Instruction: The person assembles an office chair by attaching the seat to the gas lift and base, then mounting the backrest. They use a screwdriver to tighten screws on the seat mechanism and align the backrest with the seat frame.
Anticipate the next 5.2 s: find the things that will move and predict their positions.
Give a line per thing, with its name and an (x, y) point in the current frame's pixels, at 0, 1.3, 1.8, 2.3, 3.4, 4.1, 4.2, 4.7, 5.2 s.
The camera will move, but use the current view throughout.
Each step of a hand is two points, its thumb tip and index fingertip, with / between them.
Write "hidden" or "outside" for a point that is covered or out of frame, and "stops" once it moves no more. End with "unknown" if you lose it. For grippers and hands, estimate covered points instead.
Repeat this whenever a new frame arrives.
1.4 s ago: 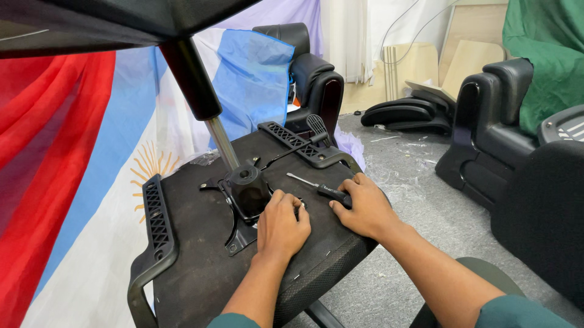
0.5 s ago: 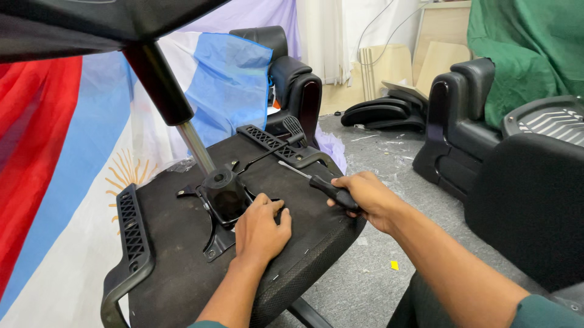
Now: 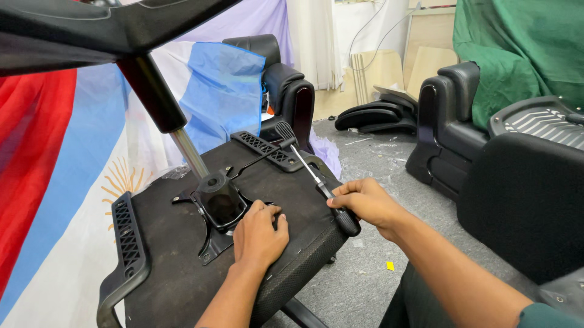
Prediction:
black-handled screwdriver: (328, 194) outside outside outside hidden hidden hidden hidden hidden
black office chair with armrests and wheeled base: (225, 222) (225, 222) (225, 222) (225, 222) (225, 222) (225, 222) (225, 222) (225, 222) (236, 207)
left hand: (283, 217)/(278, 210) (532, 287)/(520, 276) (533, 320)/(509, 309) (546, 303)/(528, 289) (225, 166)/(198, 173) (46, 84)/(69, 70) outside/(29, 57) outside (171, 223)/(135, 234)
right hand: (331, 201)/(331, 202) outside outside outside (336, 241)/(352, 203) (300, 136)/(316, 105) (298, 54)/(320, 25) outside (305, 158)/(324, 145)

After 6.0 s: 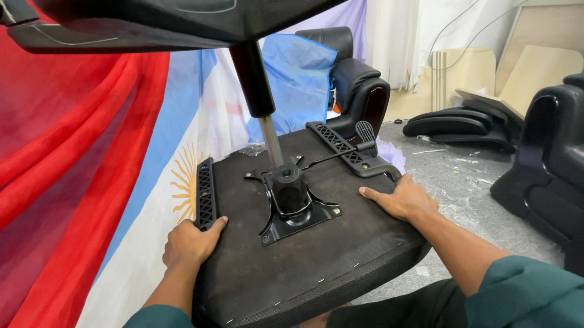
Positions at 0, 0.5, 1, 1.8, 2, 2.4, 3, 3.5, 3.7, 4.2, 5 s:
black office chair with armrests and wheeled base: (294, 208) (294, 199) (291, 193) (296, 200) (293, 206) (284, 193) (267, 183) (272, 184) (272, 189) (288, 200) (282, 214)
left hand: (225, 221)/(196, 234) (220, 198)/(195, 202) (224, 214)/(192, 189) (295, 144)/(329, 168) (317, 187)/(325, 187) (318, 250)/(317, 216) (312, 287)/(288, 250) outside/(310, 295) outside/(311, 300) outside/(317, 306) (331, 257)/(324, 251)
right hand: (361, 193)/(409, 180) (364, 209)/(403, 206) (360, 178)/(343, 161) (320, 118)/(311, 132) (350, 127)/(370, 114) (369, 175)/(387, 141) (355, 204)/(366, 184) (353, 277)/(356, 253) (345, 299)/(337, 270) (361, 249)/(361, 252) (360, 277)/(360, 279)

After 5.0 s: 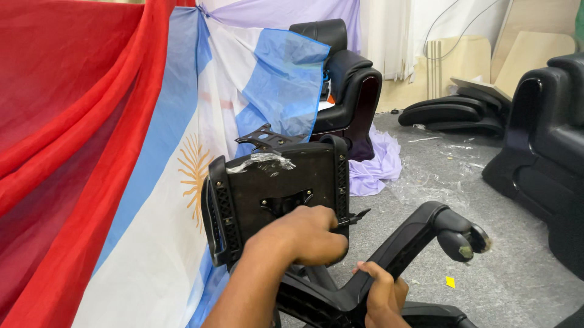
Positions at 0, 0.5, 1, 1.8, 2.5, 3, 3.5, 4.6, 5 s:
black office chair with armrests and wheeled base: (285, 205) (284, 221) (280, 223) (291, 218) (294, 216) (297, 162) (330, 146) (348, 155) (355, 150)
left hand: (332, 246)/(326, 240) (281, 231)/(267, 228) (267, 217)/(242, 215) (225, 174)/(198, 198) (224, 181)/(214, 192) (220, 134)/(212, 142) (250, 146)/(236, 147) (245, 139)/(244, 152) (241, 132)/(238, 142)
right hand: (364, 267)/(364, 270) (384, 294)/(378, 293) (346, 294)/(334, 320) (330, 157)/(360, 149) (340, 151)/(355, 155) (375, 106)/(383, 107) (448, 96)/(444, 101) (467, 101)/(464, 108) (490, 106)/(496, 103)

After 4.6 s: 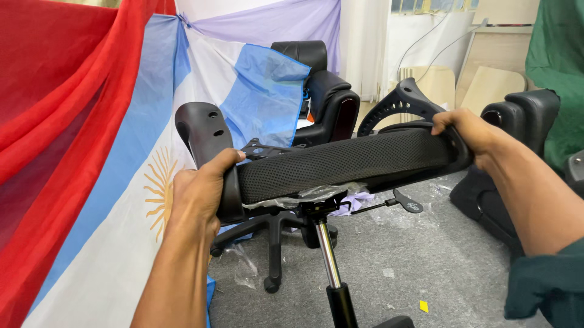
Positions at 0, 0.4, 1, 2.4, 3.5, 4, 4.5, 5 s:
black office chair with armrests and wheeled base: (333, 173) (339, 168) (348, 183) (340, 214) (336, 200) (339, 195) (406, 214) (406, 214)
left hand: (238, 155)/(234, 167) (235, 148)/(230, 157) (256, 194)/(248, 188) (255, 274)/(242, 244) (256, 239)/(243, 228) (286, 249)/(269, 265) (432, 243)/(381, 243) outside/(542, 241)
right hand: (436, 129)/(434, 135) (455, 135)/(459, 133) (466, 177)/(459, 161) (449, 262)/(454, 237) (424, 234)/(430, 211) (447, 241)/(471, 211) outside outside

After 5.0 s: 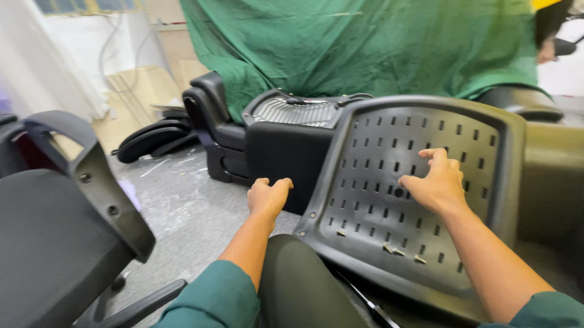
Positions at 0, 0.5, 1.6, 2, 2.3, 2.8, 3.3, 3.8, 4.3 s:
small metal screw: (387, 249) (387, 249) (387, 249) (387, 249) (387, 249) (387, 249) (380, 241) (381, 241) (417, 266)
small metal screw: (398, 252) (398, 252) (398, 252) (398, 252) (398, 252) (398, 252) (386, 241) (398, 241) (436, 265)
left hand: (289, 185)/(265, 181) (326, 195)/(307, 187) (338, 230)/(342, 221) (346, 223)/(349, 223) (342, 221)/(344, 223) (368, 230)/(368, 227) (372, 240)/(380, 234) (375, 247)/(382, 242) (416, 273)/(420, 265)
right hand: (403, 185)/(425, 155) (447, 219)/(449, 202) (407, 250)/(405, 242) (399, 241)/(398, 232) (392, 237)/(393, 228) (395, 241)/(396, 232) (389, 246)/(389, 238) (401, 245)/(404, 238) (440, 272)/(441, 265)

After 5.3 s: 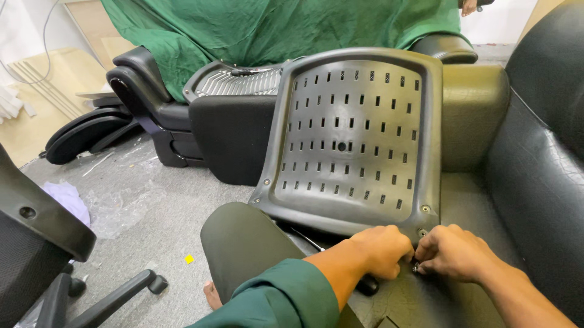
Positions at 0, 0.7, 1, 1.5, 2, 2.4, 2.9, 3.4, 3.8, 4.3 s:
black slotted plastic backrest: (345, 144) (345, 144) (352, 141) (358, 139) (360, 140) (357, 143) (325, 108) (253, 76) (108, 85) outside
small metal screw: (416, 268) (435, 274) (435, 274) (435, 274) (435, 274) (435, 274) hidden hidden hidden hidden
left hand: (393, 269)/(404, 261) (333, 185)/(307, 169) (324, 182)/(292, 170) (311, 165)/(282, 163) (299, 167)/(273, 157) (290, 175)/(265, 166) (249, 149)/(227, 148) (165, 141)/(134, 138) outside outside
right hand: (423, 271)/(421, 260) (415, 198)/(449, 170) (421, 199)/(460, 168) (433, 201)/(458, 176) (437, 202)/(463, 176) (436, 199)/(449, 168) (409, 154)/(410, 126) (352, 108)/(351, 82) (244, 104)/(237, 72) (140, 119)/(126, 84)

